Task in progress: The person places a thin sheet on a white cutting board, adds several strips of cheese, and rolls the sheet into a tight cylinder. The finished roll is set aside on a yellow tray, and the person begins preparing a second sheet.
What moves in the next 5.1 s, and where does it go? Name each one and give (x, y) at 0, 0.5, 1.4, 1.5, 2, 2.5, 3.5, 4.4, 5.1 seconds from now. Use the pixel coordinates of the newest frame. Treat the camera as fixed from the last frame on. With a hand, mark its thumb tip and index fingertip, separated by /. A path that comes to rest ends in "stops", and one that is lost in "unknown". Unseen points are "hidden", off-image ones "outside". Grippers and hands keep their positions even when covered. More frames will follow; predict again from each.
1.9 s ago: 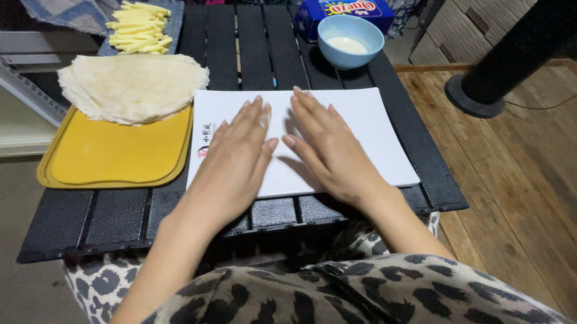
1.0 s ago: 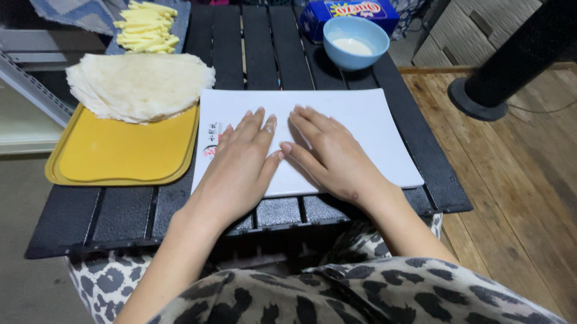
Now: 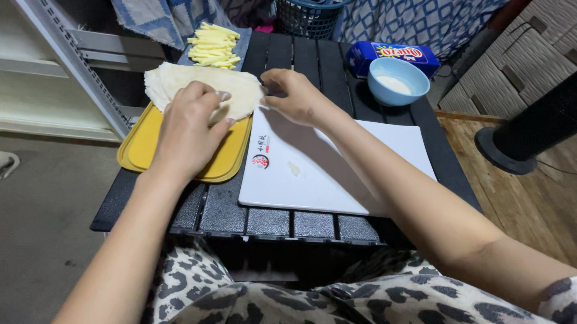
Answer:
thin pale wrapper sheet: (212, 84) (214, 86) (212, 84) (206, 88) (179, 94) (177, 92) (200, 95) (206, 62) (280, 51)
left hand: (231, 122)/(226, 99) (221, 114)/(222, 109) (214, 90)/(212, 89) (198, 90)/(192, 88) (146, 83)/(147, 82) (140, 69)/(144, 65) (160, 83)/(162, 80) (154, 86)/(156, 77) (190, 79)/(193, 70)
right hand: (263, 102)/(263, 81) (260, 92)/(261, 84) (247, 110)/(235, 91) (241, 116)/(233, 95) (227, 117)/(221, 89) (219, 101)/(218, 84) (219, 76)/(217, 67) (216, 43)/(216, 49) (295, 37)/(279, 29)

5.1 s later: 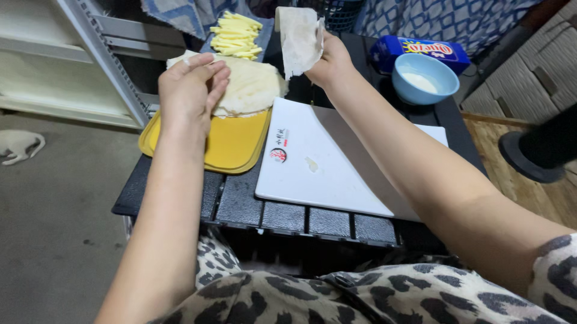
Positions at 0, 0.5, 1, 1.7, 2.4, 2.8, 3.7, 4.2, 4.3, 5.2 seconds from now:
thin pale wrapper sheet: (299, 40) (343, 83) (370, 113) (363, 152) (365, 160) stops
gray rectangular plate of cheese strips: (238, 37) (238, 37) (238, 37) (238, 37) (238, 37) (238, 37) (281, 44) (335, 65) (337, 64) (364, 86)
left hand: (209, 66)/(212, 56) (324, 108)/(322, 84) (339, 112)/(347, 107) (334, 144)/(341, 138) (301, 111)/(307, 104) (217, 61)/(224, 54) (254, 51)/(254, 44) (316, 91)/(312, 10) (316, 93)/(315, 11) (318, 106)/(340, 28)
right hand: (317, 26)/(301, 17) (387, 47)/(357, 53) (422, 117)/(415, 94) (434, 164)/(413, 158) (355, 105)/(341, 102) (287, 35)/(281, 40) (294, 53)/(293, 55) (341, 80)/(334, 83) (353, 78)/(346, 82) (419, 90)/(413, 84)

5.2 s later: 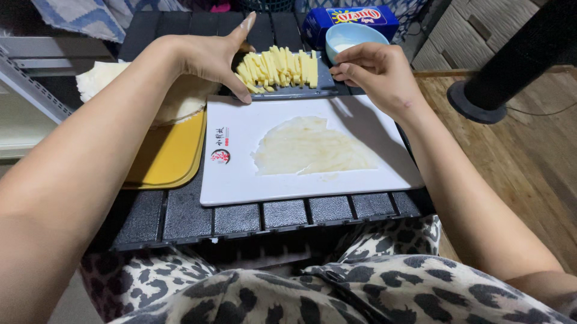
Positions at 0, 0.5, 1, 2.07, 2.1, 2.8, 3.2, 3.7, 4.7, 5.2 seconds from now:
yellow cheese strip: hidden hidden hidden (301, 93) (302, 95) (301, 163) (301, 163) (291, 167) stops
yellow cheese strip: hidden hidden hidden hidden hidden hidden hidden hidden (306, 74) (318, 62)
left hand: (243, 105)/(247, 11) (242, 105)/(248, 16) (252, 96)/(250, 24) (281, 104)/(284, 83) (288, 110)/(291, 90) (290, 164)/(288, 155) (288, 165)/(288, 157) (280, 144)/(277, 133) (273, 137)/(270, 126) (270, 135)/(267, 127)
right hand: (343, 65)/(337, 60) (344, 66)/(344, 55) (301, 94)/(302, 35) (321, 82)/(314, 81) (322, 88)/(314, 87) (320, 174)/(323, 156) (323, 168)/(319, 160) (316, 107)/(316, 98) (304, 74)/(304, 67) (335, 45)/(331, 47)

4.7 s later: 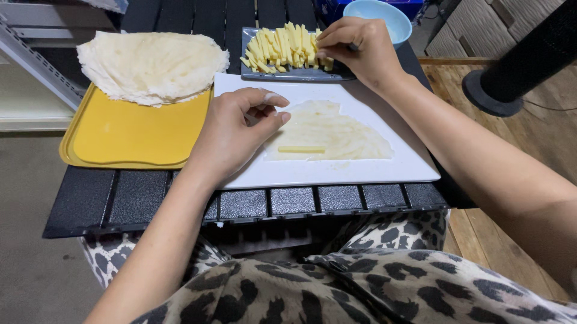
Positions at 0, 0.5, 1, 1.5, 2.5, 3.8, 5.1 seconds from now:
yellow cheese strip: (301, 149) (301, 149) (301, 149) (301, 149) (311, 148) (308, 149) (318, 146)
yellow cheese strip: (323, 52) (337, 40) (394, 112) (362, 141) (341, 147) (349, 148) (346, 145)
left hand: (286, 118)/(283, 107) (283, 116)/(280, 107) (290, 118)/(287, 108) (298, 142)/(296, 127) (303, 149)/(299, 143) (291, 144)/(289, 134) (312, 149)/(307, 143)
right hand: (321, 53)/(321, 45) (357, 21)/(353, 23) (386, 88)/(370, 92) (362, 149)/(352, 127) (347, 148)/(341, 127) (405, 115)/(407, 89) (355, 144)/(349, 111)

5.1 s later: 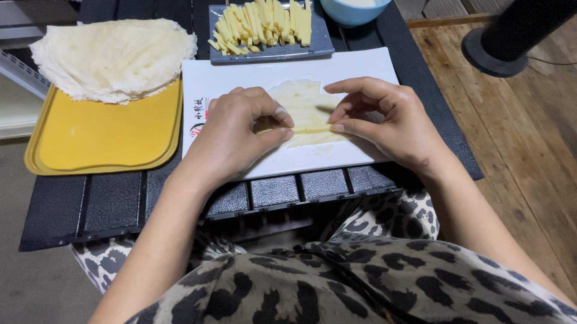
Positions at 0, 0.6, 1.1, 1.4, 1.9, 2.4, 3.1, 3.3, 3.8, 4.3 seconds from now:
light blue bowl: (355, 9) (355, 9) (355, 9) (355, 9) (355, 9) outside (367, 8) (368, 13) (359, 12) (359, 12)
yellow cheese strip: (296, 131) (296, 132) (279, 132) stops
left hand: (289, 135)/(284, 128) (290, 135)/(286, 127) (218, 86)/(232, 80) (229, 99)/(240, 90) (278, 47)/(291, 38) (330, 20)/(353, 7) (330, 36)/(350, 26) (330, 39)/(352, 31) (282, 51)/(312, 35) (209, 129)/(250, 120)
right hand: (336, 126)/(327, 90) (335, 130)/(326, 93) (403, 72)/(392, 49) (375, 100)/(369, 83) (377, 84)/(373, 71) outside/(394, 7) (400, 12)/(390, 2) (403, 6)/(394, 13) (376, 72)/(373, 60) (373, 120)/(377, 118)

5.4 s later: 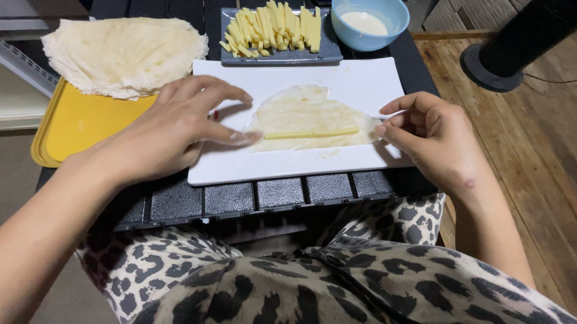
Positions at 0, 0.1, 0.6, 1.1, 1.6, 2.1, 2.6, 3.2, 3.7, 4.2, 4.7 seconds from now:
thin pale wrapper sheet: (309, 120) (309, 120) (309, 120) (309, 120) (352, 131) (336, 131) (305, 115) (317, 123) (261, 115) (323, 120) (259, 127)
left hand: (209, 141)/(257, 143) (204, 144)/(256, 151) (350, 135)/(372, 126) (350, 150)/(381, 136) (359, 126)/(361, 122) (341, 119)/(351, 115) (261, 103)/(298, 84) (298, 120)/(323, 106) (305, 129)/(359, 83) (304, 86)/(344, 40) (208, 115)/(210, 99)
right hand: (383, 128)/(384, 115) (384, 127)/(387, 111) (402, 127)/(406, 106) (407, 133)/(405, 126) (388, 135)/(393, 132) (373, 133)/(381, 131) (352, 125)/(359, 122) (350, 171)/(344, 136) (347, 180)/(348, 122) (344, 183)/(339, 127) (285, 124)/(264, 116)

